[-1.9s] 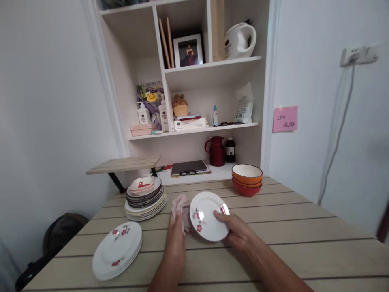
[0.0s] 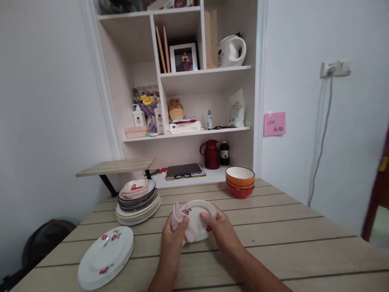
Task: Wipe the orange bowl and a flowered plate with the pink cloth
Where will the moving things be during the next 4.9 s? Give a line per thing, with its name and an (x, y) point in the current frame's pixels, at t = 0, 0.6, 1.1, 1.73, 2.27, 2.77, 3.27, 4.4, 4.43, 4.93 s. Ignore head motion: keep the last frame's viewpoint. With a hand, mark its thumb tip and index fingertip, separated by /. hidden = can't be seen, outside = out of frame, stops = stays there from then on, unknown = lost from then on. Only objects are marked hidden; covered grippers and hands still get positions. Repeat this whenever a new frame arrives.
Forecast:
pink cloth: (181, 222) (183, 225) (186, 224) (183, 228) (187, 227) (187, 230) (186, 227) (188, 228) (189, 229) (189, 231)
left hand: (189, 216)/(185, 211) (189, 217)/(186, 214) (194, 220)/(190, 217) (189, 218)/(190, 217) (196, 222)/(192, 224) (195, 222)/(190, 216) (194, 223)/(190, 220) (199, 226)/(195, 223) (199, 226)/(195, 222) (196, 221)/(195, 214)
right hand: (200, 213)/(199, 209) (199, 218)/(199, 207) (201, 217)/(202, 215) (200, 215)/(201, 204) (204, 216)/(208, 213) (203, 211)/(202, 206) (203, 218)/(203, 214) (204, 219)/(206, 215) (203, 218)/(207, 216) (206, 209)/(203, 205)

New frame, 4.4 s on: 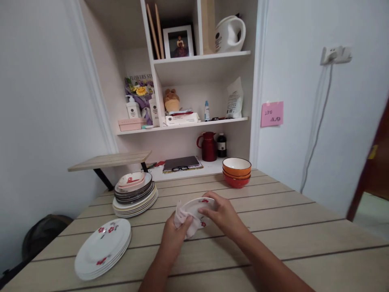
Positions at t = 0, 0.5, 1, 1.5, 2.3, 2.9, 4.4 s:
small white plate with red flowers: (197, 213) (195, 208) (199, 217) (194, 209) (196, 216) (196, 215) (199, 223)
left hand: (195, 216)/(191, 212) (191, 211)/(191, 205) unknown
right hand: (199, 209)/(203, 206) (202, 199)/(199, 196) (200, 208)/(201, 204) (202, 199)/(201, 197) (200, 202)/(199, 200) (200, 201)/(199, 198) (197, 210)/(203, 216)

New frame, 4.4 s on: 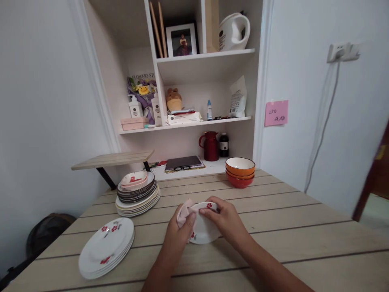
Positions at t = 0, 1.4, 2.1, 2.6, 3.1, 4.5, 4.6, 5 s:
small white plate with red flowers: (203, 222) (201, 210) (199, 208) (200, 207) (199, 211) (200, 205) (200, 206) (202, 209)
left hand: (196, 211)/(193, 203) (195, 215)/(192, 212) (192, 207)/(188, 204) (193, 209)/(191, 208) (192, 208)/(190, 208) (198, 210)/(195, 205) (197, 212)/(194, 207) (197, 216)/(196, 213)
right hand: (201, 209)/(208, 215) (205, 215)/(206, 214) (204, 204)/(201, 197) (203, 204)/(206, 196) (205, 201)/(207, 200) (206, 200)/(205, 192) (205, 203)/(202, 195) (207, 211)/(208, 208)

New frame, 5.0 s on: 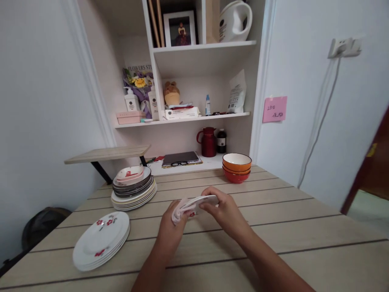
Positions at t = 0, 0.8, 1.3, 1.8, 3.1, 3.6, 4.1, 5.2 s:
left hand: (192, 211)/(191, 207) (193, 208)/(193, 203) (199, 215)/(192, 205) (189, 202)/(187, 201) (193, 207)/(190, 204) stops
right hand: (202, 205)/(204, 202) (199, 201)/(201, 192) (201, 201)/(204, 196) (199, 199)/(200, 193) (200, 201)/(202, 197) (199, 202)/(206, 202) (199, 196)/(197, 192) (198, 199)/(198, 191)

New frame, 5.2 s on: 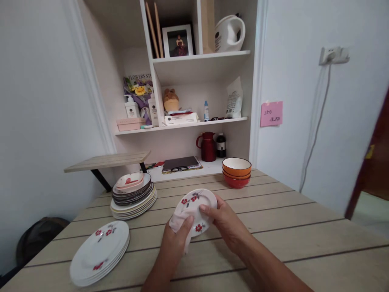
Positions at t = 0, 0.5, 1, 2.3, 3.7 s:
small white plate with red flowers: (196, 213) (198, 221) (199, 221) (196, 227) (193, 213)
left hand: (196, 217)/(194, 211) (193, 217)/(190, 208) (195, 230)/(192, 210) (192, 213)/(189, 211) (190, 209)/(188, 204)
right hand: (199, 207)/(199, 198) (201, 202)/(202, 198) (201, 202)/(204, 201) (195, 210)/(200, 211) (198, 201)/(193, 202)

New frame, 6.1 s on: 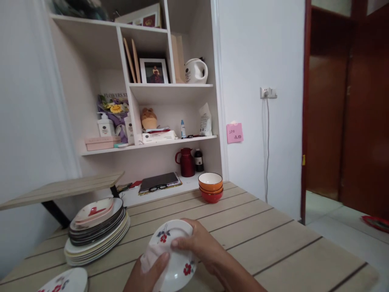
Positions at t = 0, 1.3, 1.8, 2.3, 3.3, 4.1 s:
small white plate with red flowers: (173, 255) (171, 248) (178, 268) (172, 249) (170, 254) (171, 256)
pink cloth: hidden (155, 257) (160, 267) (156, 258) (149, 253) (151, 257)
right hand: (169, 247)/(169, 234) (175, 228)/(181, 224) (172, 245)/(177, 240) (175, 227)/(179, 223) (172, 230)/(176, 226) (171, 233)/(177, 230)

